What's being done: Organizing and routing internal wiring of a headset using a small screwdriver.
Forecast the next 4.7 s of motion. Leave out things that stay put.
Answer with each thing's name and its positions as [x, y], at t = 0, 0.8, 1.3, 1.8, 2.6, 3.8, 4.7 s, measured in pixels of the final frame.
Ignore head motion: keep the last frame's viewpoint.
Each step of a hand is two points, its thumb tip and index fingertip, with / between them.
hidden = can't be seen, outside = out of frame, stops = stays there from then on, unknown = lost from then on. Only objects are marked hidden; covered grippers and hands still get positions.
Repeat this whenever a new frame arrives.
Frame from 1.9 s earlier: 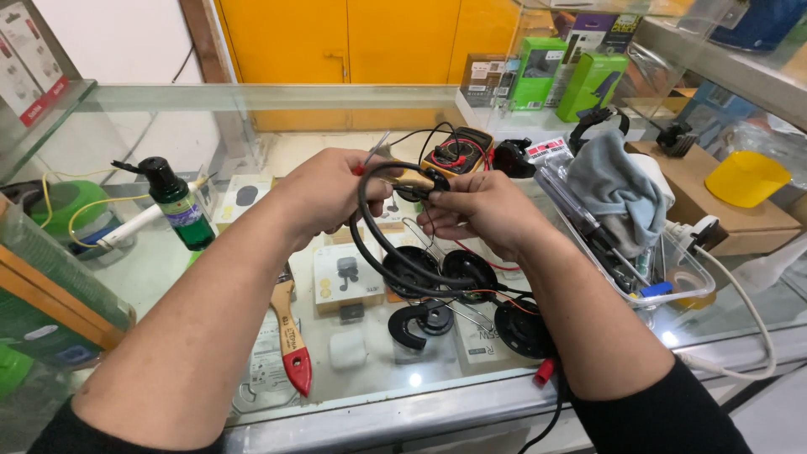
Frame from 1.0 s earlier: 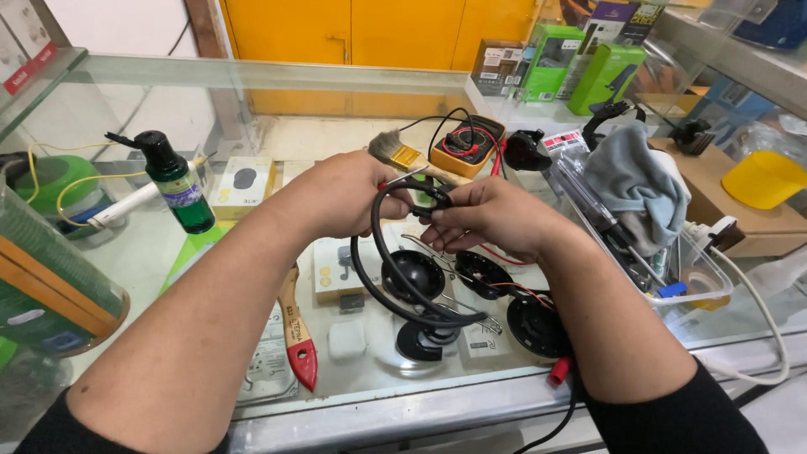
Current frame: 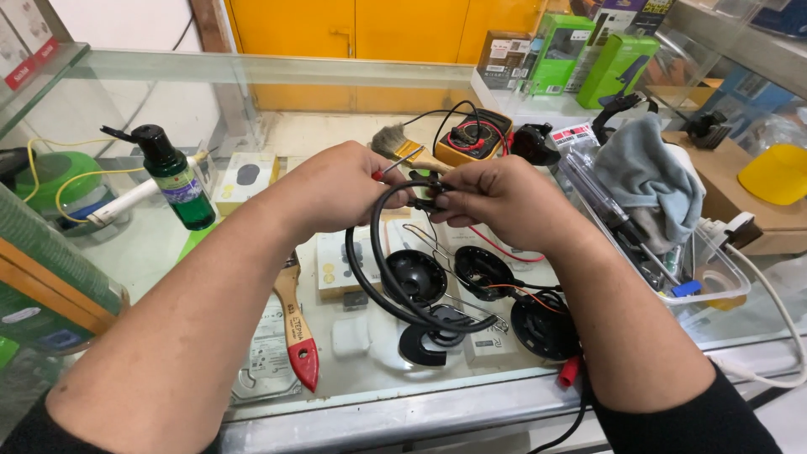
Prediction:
small red-handled screwdriver: [381, 174] [381, 179] [381, 175] [381, 172] [383, 173] [375, 150] [287, 131]
left hand: [411, 201]/[411, 206] [399, 204]/[411, 210] [400, 199]/[416, 206] [397, 198]/[409, 208] [402, 198]/[412, 203] [427, 171]/[412, 162] [322, 121]/[343, 153]
right hand: [442, 202]/[430, 190] [443, 206]/[434, 208] [439, 226]/[427, 212] [437, 226]/[434, 229] [437, 220]/[445, 240] [433, 223]/[441, 242] [438, 222]/[440, 234]

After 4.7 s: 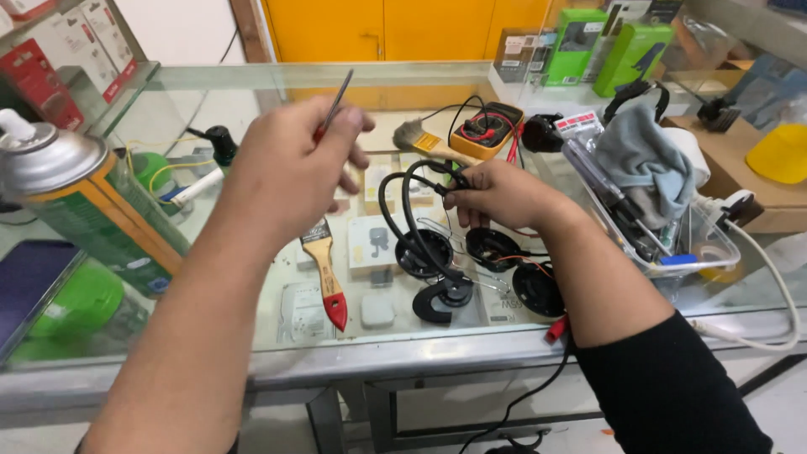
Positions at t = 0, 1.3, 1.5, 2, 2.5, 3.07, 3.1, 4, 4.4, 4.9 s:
small red-handled screwdriver: [324, 124] [269, 253] [280, 244] [293, 240] [415, 192] [418, 184] [417, 184] [443, 183] [445, 181] [435, 191]
left hand: [349, 115]/[366, 140] [269, 266]/[279, 265] [274, 258]/[282, 262] [288, 250]/[284, 246] [431, 186]/[434, 183] [432, 175]/[433, 172] [432, 178]/[432, 175] [437, 167]/[445, 173] [427, 171]/[445, 171] [424, 178]/[431, 178]
right hand: [451, 202]/[453, 212] [449, 199]/[448, 206] [449, 200]/[445, 206] [449, 199]/[444, 204] [441, 190]/[439, 200] [445, 181]/[437, 189] [444, 181]/[436, 189] [448, 183]/[444, 201] [452, 190]/[456, 209] [439, 194]/[448, 212]

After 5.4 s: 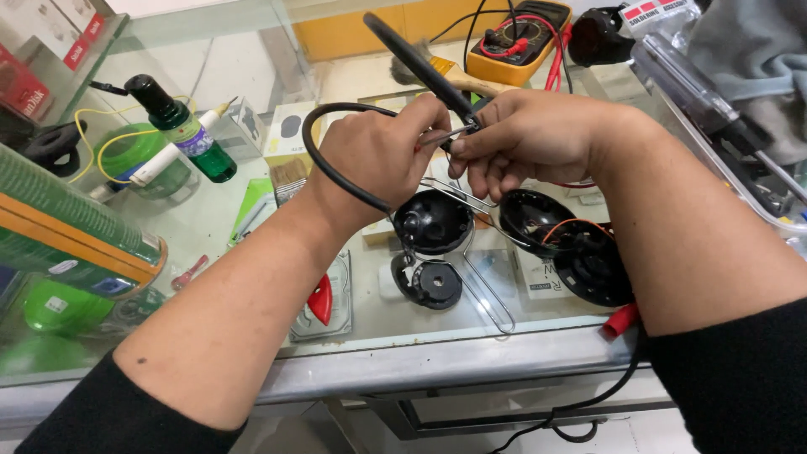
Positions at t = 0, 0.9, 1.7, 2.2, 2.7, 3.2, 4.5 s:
black disassembled headset: [441, 212] [458, 213] [455, 211] [454, 206] [446, 200] [441, 207] [441, 208]
small red-handled screwdriver: [431, 139] [449, 144] [431, 152] [395, 132] [302, 29] [371, 110] [367, 107]
left hand: [437, 135]/[433, 127] [445, 126]/[438, 124] [423, 142]/[451, 135] [415, 143]/[416, 148] [315, 26]/[363, 66] [386, 118]/[411, 111] [381, 115]/[405, 114]
right hand: [453, 149]/[460, 176] [461, 146]/[472, 177] [461, 139]/[472, 171] [458, 134]/[464, 162] [456, 119]/[467, 148] [462, 126]/[446, 112] [458, 115]/[454, 120]

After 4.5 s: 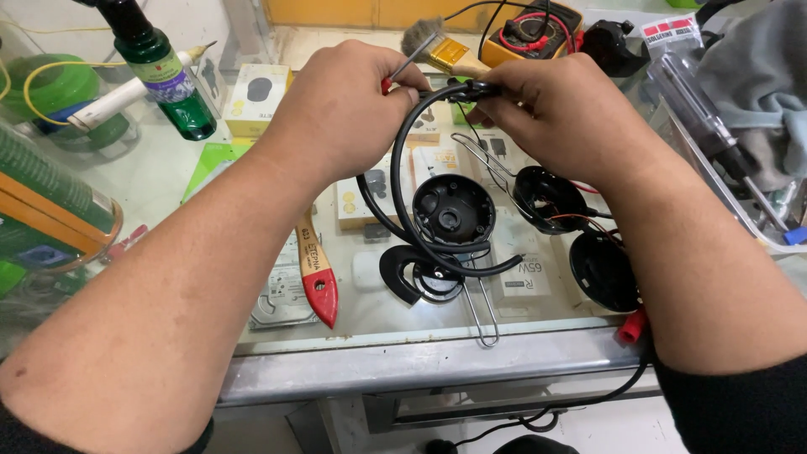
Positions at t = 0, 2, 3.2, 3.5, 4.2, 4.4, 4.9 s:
black disassembled headset: [454, 202] [453, 183] [460, 172] [454, 183] [465, 168] stops
small red-handled screwdriver: [390, 82] hidden hidden hidden [177, 195] [195, 193] [221, 198]
right hand: [485, 107]/[477, 111] [490, 111]/[490, 96] [495, 106]/[497, 99] [504, 103]/[508, 110] [518, 92]/[516, 99] [519, 91]/[517, 97] [524, 90]/[521, 109]

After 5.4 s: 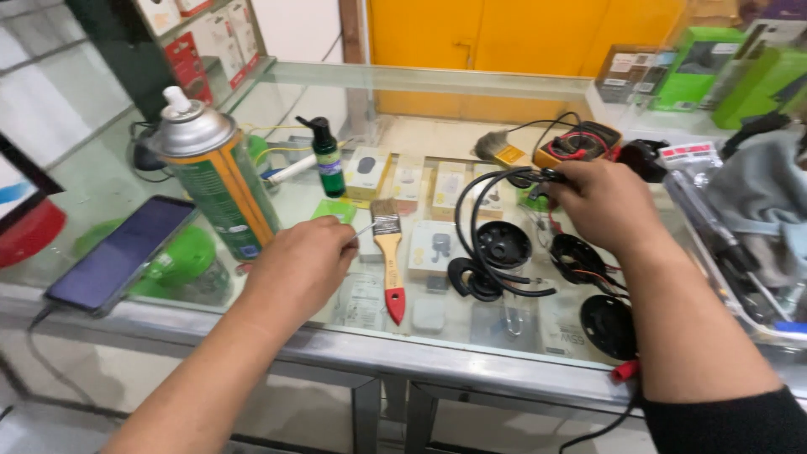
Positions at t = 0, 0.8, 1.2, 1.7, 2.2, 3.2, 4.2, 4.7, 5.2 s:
black disassembled headset: [504, 237] [520, 236] [527, 252] [522, 248] [528, 244] [522, 245] [503, 247] stops
small red-handled screwdriver: [359, 231] [509, 132] [503, 145] [500, 144] [498, 144] [490, 147] [495, 159] [485, 151] [478, 145]
left hand: [344, 250]/[346, 257] [549, 144]/[544, 141] [538, 149]/[536, 151] [540, 147]/[534, 146] [535, 143]/[534, 144] [526, 147]/[524, 148] [527, 162]/[535, 164] [515, 162]/[513, 165] [514, 166]/[512, 134]
right hand: [551, 189]/[550, 194] [567, 145]/[552, 154] [551, 149]/[536, 165] [539, 151]/[533, 186] [539, 151]/[537, 192] [527, 166]/[543, 194] [521, 174]/[518, 206] [530, 165]/[510, 178] [536, 165]/[522, 187]

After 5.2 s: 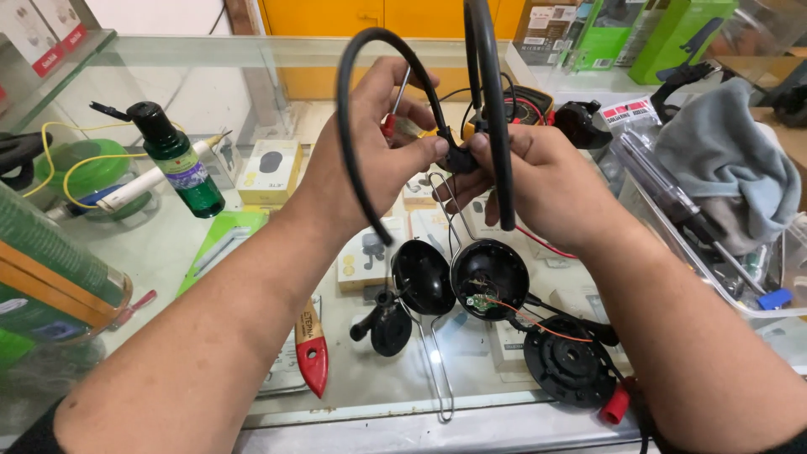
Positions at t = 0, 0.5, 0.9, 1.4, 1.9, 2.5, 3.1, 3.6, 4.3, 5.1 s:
small red-handled screwdriver: [391, 119] [393, 106] [379, 112] [384, 115] [379, 118] [375, 113] [379, 113] [376, 117] [386, 112] [392, 122]
left hand: [443, 144]/[433, 99] [434, 156]/[430, 115] [426, 126]/[430, 133] [426, 131]/[418, 143] [417, 139]/[418, 147] [423, 118]/[420, 131] [424, 117]/[426, 137] [420, 114]/[418, 139] [426, 114]/[420, 132] [433, 118]/[433, 141]
right hand: [470, 139]/[456, 170] [460, 147]/[462, 185] [458, 149]/[457, 187] [455, 161]/[455, 192] [457, 163]/[446, 177] [465, 149]/[454, 169] [465, 152]/[455, 177] [455, 182]/[448, 177] [453, 188]/[441, 176] [462, 202]/[451, 176]

